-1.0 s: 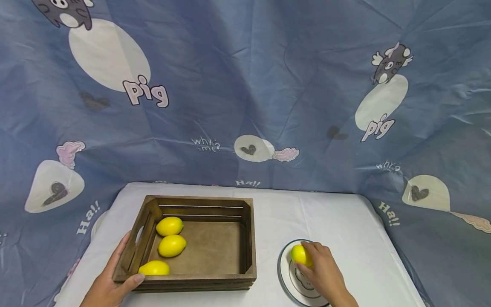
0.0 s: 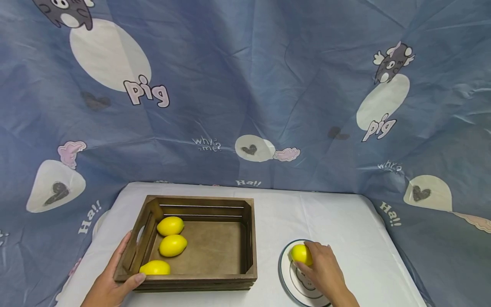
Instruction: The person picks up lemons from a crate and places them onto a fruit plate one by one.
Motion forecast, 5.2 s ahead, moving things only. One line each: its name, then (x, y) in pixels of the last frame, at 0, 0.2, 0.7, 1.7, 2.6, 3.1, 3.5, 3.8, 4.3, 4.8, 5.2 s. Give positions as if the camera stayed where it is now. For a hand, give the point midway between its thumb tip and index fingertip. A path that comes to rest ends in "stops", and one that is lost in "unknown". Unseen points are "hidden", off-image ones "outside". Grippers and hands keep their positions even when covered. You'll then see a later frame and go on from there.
right hand: (295, 253) (295, 253) (295, 251) (291, 242) (261, 238) (240, 241) (224, 242) (215, 242) (191, 244) (173, 249) (164, 252)

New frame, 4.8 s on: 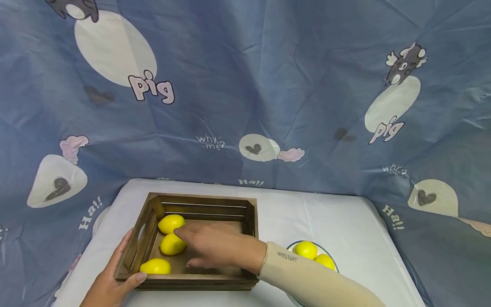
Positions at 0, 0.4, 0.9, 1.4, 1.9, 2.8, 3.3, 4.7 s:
right hand: (176, 249) (166, 251) (165, 240) (163, 246) (167, 253) (170, 254) (170, 252) (163, 242)

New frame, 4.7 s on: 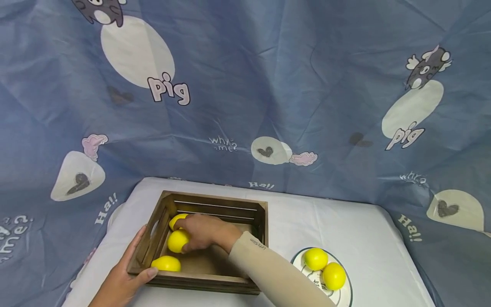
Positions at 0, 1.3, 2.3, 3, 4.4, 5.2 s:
yellow lemon: (180, 241) (198, 248) (246, 258) (273, 264) (318, 262) (312, 272)
right hand: (174, 241) (190, 248) (238, 258) (266, 264) (310, 263) (305, 275)

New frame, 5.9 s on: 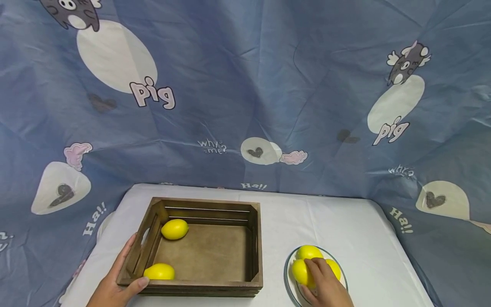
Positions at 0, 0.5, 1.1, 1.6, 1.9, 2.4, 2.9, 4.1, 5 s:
right hand: (297, 274) (294, 274) (295, 275) (289, 262) (280, 252) (253, 242) (223, 243) (162, 262) (147, 271)

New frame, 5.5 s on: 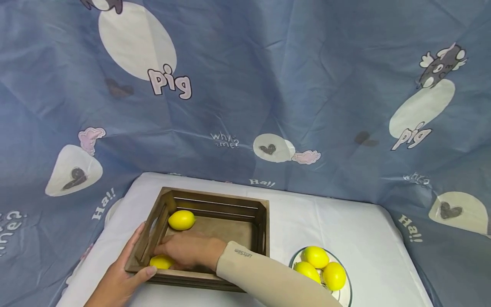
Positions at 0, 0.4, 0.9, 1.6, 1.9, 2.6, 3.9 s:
yellow lemon: (162, 263) (162, 263) (169, 263) (172, 262) (170, 260) (173, 256) (219, 245)
right hand: (156, 263) (159, 265) (164, 265) (168, 265) (164, 263) (168, 259) (208, 248)

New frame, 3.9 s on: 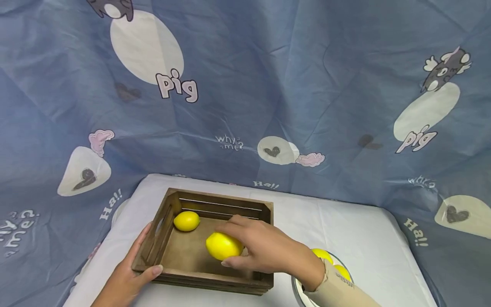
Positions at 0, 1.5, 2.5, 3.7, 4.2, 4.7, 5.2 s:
yellow lemon: (224, 246) (306, 261) (336, 294) hidden (340, 302) stops
right hand: (213, 248) (298, 262) (329, 291) unknown

